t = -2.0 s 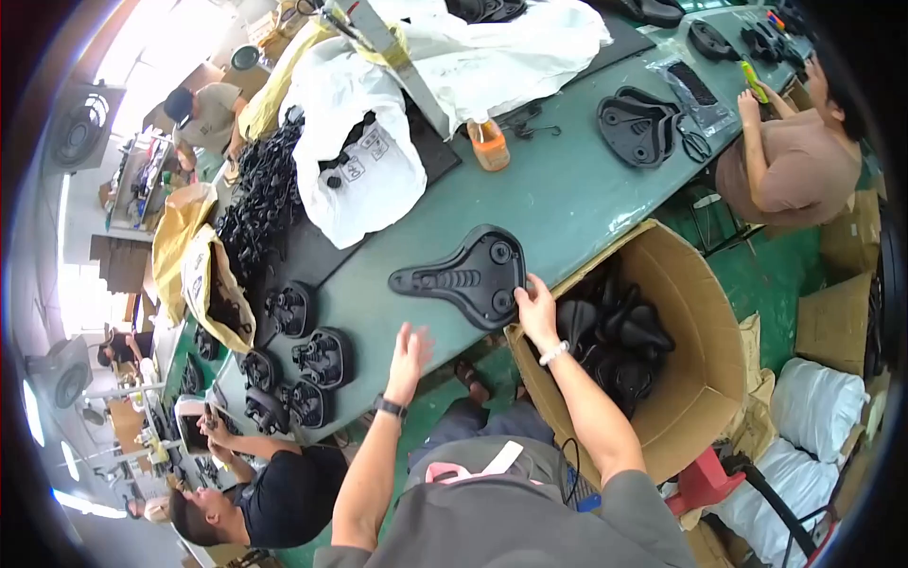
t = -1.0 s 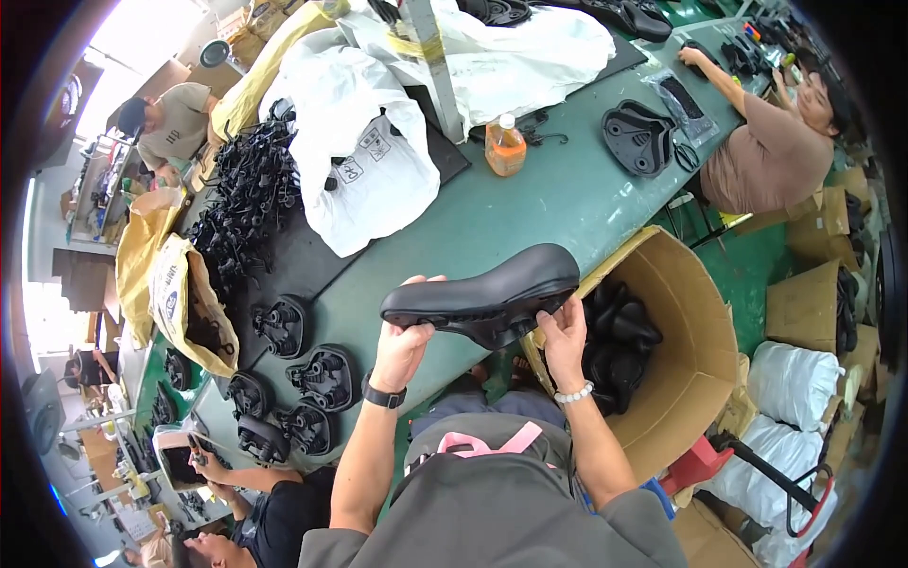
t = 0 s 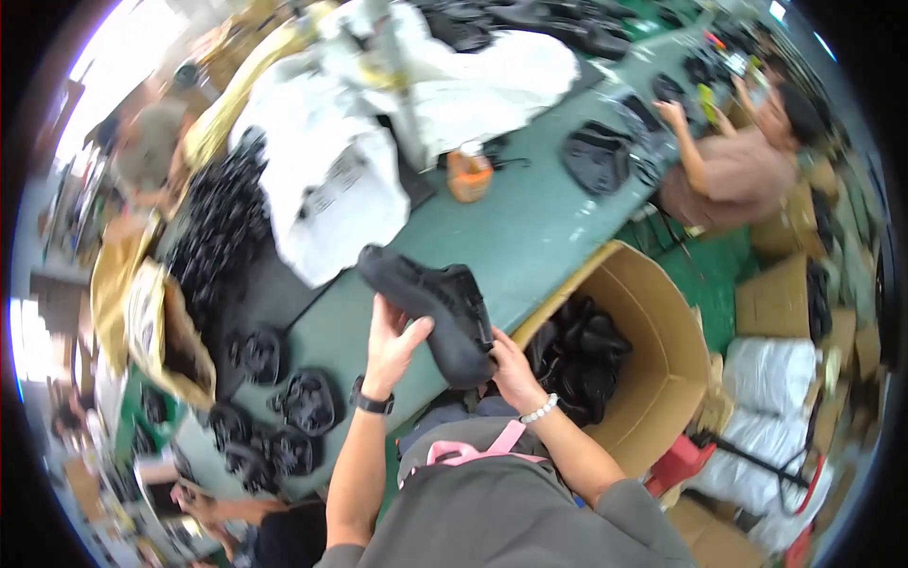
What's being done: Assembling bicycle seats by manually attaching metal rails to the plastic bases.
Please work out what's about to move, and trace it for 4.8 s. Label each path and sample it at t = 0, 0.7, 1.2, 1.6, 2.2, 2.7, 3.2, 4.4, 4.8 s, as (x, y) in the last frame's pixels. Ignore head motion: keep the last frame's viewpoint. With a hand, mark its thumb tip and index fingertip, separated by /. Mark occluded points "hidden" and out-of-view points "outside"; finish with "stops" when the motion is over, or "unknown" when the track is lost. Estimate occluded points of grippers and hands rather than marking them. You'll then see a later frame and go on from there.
black bicycle seat with ribbed base: (437, 312) (676, 223) (637, 207) (627, 206) (715, 140) (715, 140) (715, 140) hidden hidden
left hand: (430, 320)/(404, 279) (455, 340)/(442, 326) (402, 411)/(389, 407) (416, 394)/(404, 389) (414, 394)/(403, 390) (420, 389)/(407, 379) (426, 397)/(414, 384) (495, 396)/(492, 390) (551, 403)/(545, 393)
right hand: (488, 341)/(477, 326) (536, 288)/(525, 290) (552, 257)/(544, 258) (555, 246)/(550, 248) (562, 251)/(564, 248) (512, 316)/(515, 319) (518, 308)/(522, 297) (533, 370)/(533, 370) (585, 407)/(599, 412)

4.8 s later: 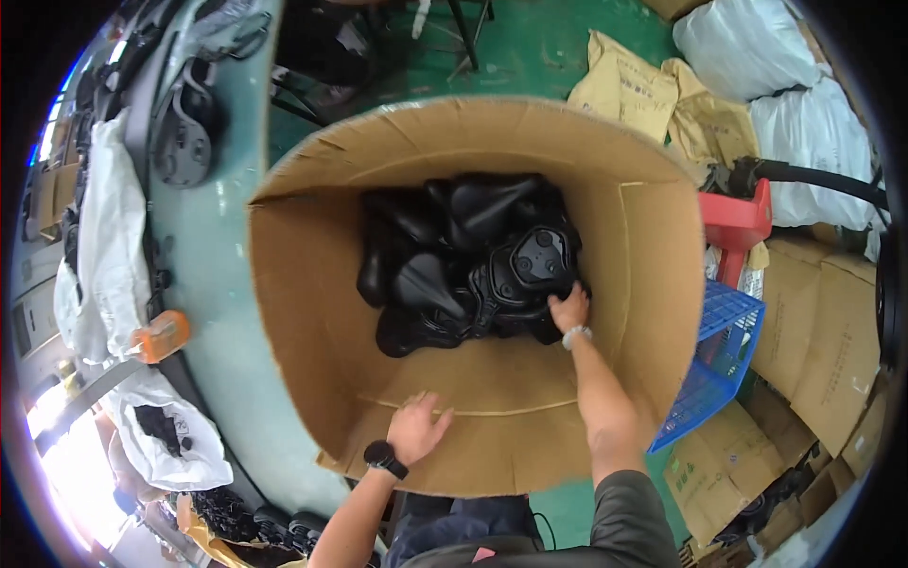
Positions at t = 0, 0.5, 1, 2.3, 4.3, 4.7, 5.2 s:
black bicycle seat with green dot: (542, 261) (536, 256) (550, 268) (233, 409) (252, 455) stops
black bicycle seat: (502, 281) (501, 278) (501, 287) (238, 496) (274, 504) stops
white woven sack of bumpers: (167, 433) (167, 433) (167, 433) (167, 433) (160, 423) (173, 397) (176, 391)
left hand: (450, 411)/(440, 396) (495, 292)/(482, 301) (505, 312)/(500, 324) (266, 502)/(276, 476) (218, 439)/(216, 441) (205, 407)/(201, 410) (206, 337)/(204, 335)
right hand: (551, 297)/(577, 281) (550, 279)/(574, 272) (564, 284)/(568, 296) (264, 390)/(284, 384) (212, 406)/(200, 391) (177, 380)/(163, 377) (177, 360)/(166, 352)

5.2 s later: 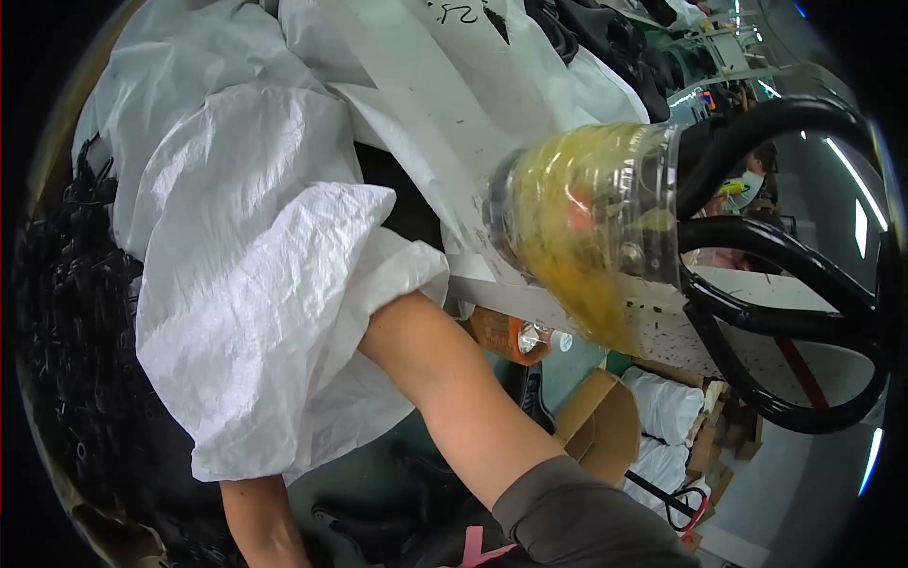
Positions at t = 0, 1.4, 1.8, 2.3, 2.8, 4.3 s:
round black rubber bumper: hidden hidden (425, 497) (504, 448) hidden hidden
round black rubber bumper: hidden hidden (490, 447) (528, 437) (530, 430) hidden
white woven sack of bumpers: (263, 270) (273, 297) (291, 345) (291, 345) (291, 345) (276, 344)
left hand: (368, 279)/(355, 266) (306, 403)/(301, 396) (397, 480)/(413, 480) (504, 456)/(497, 444) (515, 445)/(509, 427) (342, 406)/(317, 383)
right hand: (307, 240)/(314, 212) (338, 306)/(340, 287) (492, 427)/(477, 438) (525, 438)/(535, 428) (525, 426)/(528, 420) (415, 443)/(398, 430)

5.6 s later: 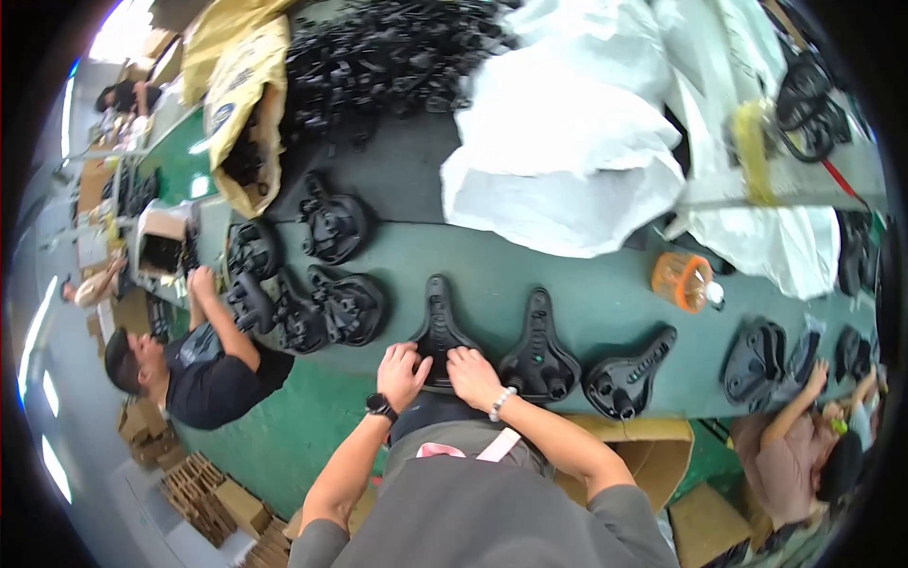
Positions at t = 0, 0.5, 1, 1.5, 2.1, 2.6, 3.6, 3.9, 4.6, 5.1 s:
black metal seat rail with clamp: hidden hidden hidden (453, 260) (469, 311) (417, 312) (478, 347) (477, 337) (453, 334) (459, 320)
black plastic ring bracket: hidden hidden hidden hidden (262, 158) (266, 173) (444, 380) (445, 373) (446, 365) hidden
left hand: (429, 363)/(416, 360) (425, 193)/(412, 187) (438, 96)/(431, 101) (430, 298)/(437, 304) (282, 180)/(270, 175) (263, 179)/(272, 188) (433, 396)/(427, 374) (434, 381)/(429, 361) (442, 379)/(427, 344) (452, 348)/(430, 318)
right hand: (454, 375)/(456, 370) (514, 274)/(514, 270) (469, 270)/(470, 264) (465, 299)/(472, 295) (476, 327)/(477, 347) (424, 335)/(424, 351) (476, 380)/(486, 383) (475, 362)/(483, 360) (463, 352)/(479, 323) (466, 337)/(481, 312)

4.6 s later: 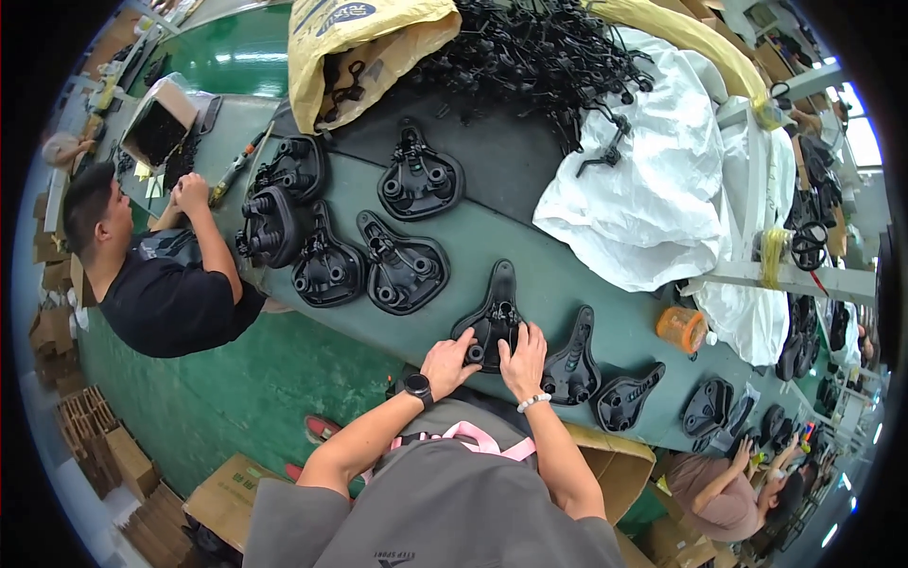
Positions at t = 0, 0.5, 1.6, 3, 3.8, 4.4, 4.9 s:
black bicycle seat with green dot: (572, 365) (572, 365) (574, 355) (573, 390) stops
black bicycle seat: (492, 324) (501, 320) (351, 141) hidden hidden hidden hidden
wide black bicycle seat: hidden hidden hidden (761, 478) (701, 456) (662, 469) (665, 471)
left hand: (478, 369)/(473, 330) (491, 340)/(477, 306) (333, 133)/(353, 147) (455, 357)/(448, 344) (535, 392)/(543, 373) (643, 424)/(626, 415) (658, 439)/(670, 405)
right hand: (503, 346)/(526, 322) (506, 333)/(525, 314) (549, 360)/(563, 357) (713, 470)/(706, 476) (683, 471)/(678, 464) (647, 452)/(647, 437) (605, 459)/(619, 436)

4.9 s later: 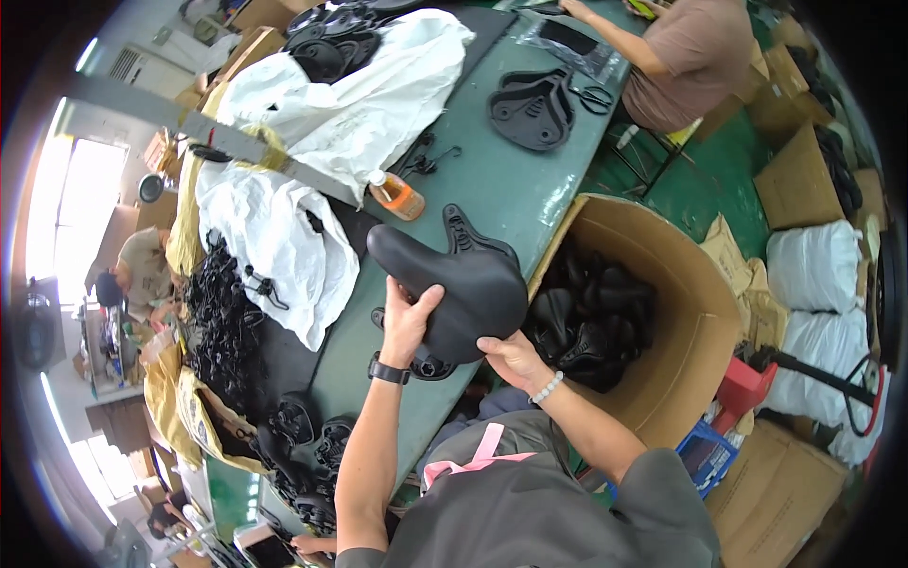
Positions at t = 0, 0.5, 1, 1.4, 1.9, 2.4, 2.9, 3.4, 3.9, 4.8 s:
wide black bicycle seat: (457, 291) (466, 303) (449, 347) (428, 392) (430, 432) (534, 519) (653, 510) (651, 510) (712, 503) (755, 471)
left hand: (437, 286)/(412, 261) (447, 313)/(427, 274) (436, 344)/(415, 309) (423, 383)/(404, 346) (429, 418)/(410, 380) (432, 498)/(450, 439) (552, 497)/(574, 445) (586, 494)/(594, 463) (661, 504)/(662, 472) (728, 410)/(721, 401)
right hand: (484, 339)/(480, 302) (467, 344)/(476, 296) (451, 371)/(463, 326) (436, 414)/(448, 372) (450, 445)/(459, 421) (561, 488)/(581, 503) (636, 493)/(663, 496) (643, 505)/(642, 494) (663, 500)/(656, 491) (712, 488)/(711, 481)

